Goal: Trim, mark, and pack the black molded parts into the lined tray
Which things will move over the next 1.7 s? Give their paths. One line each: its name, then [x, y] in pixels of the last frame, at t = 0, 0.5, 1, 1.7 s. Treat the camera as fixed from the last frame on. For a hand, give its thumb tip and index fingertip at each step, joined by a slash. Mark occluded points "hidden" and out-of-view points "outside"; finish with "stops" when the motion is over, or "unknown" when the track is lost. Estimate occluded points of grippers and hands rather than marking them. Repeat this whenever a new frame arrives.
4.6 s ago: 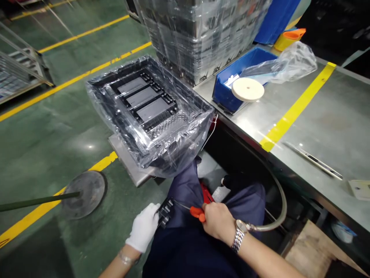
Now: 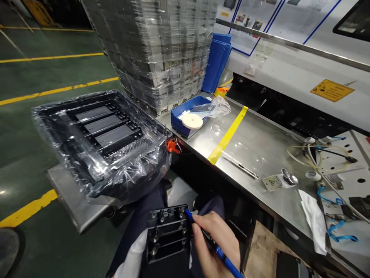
black molded part: [168, 239] hidden hidden [171, 232]
blue marker pen: [214, 246] [206, 246] [197, 248] [188, 240]
right hand: [197, 226]/[190, 219] [194, 231]/[188, 226] [184, 232]/[178, 230] [173, 226]/[167, 221]

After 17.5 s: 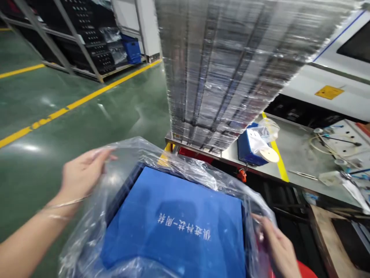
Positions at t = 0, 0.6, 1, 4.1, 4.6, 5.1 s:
clear plastic liner bag: [173, 208] [187, 206] [199, 204] [195, 235] [180, 240] [184, 232]

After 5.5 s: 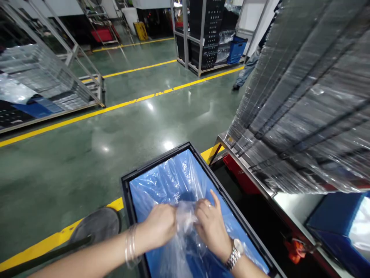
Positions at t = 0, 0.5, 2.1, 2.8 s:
left hand: [187, 216]/[183, 222] [183, 225]/[185, 223] [189, 208]/[194, 213] [185, 205]/[182, 214]
right hand: [199, 219]/[190, 219] [196, 220]/[189, 221] [177, 219]/[179, 221] [192, 215]/[186, 212]

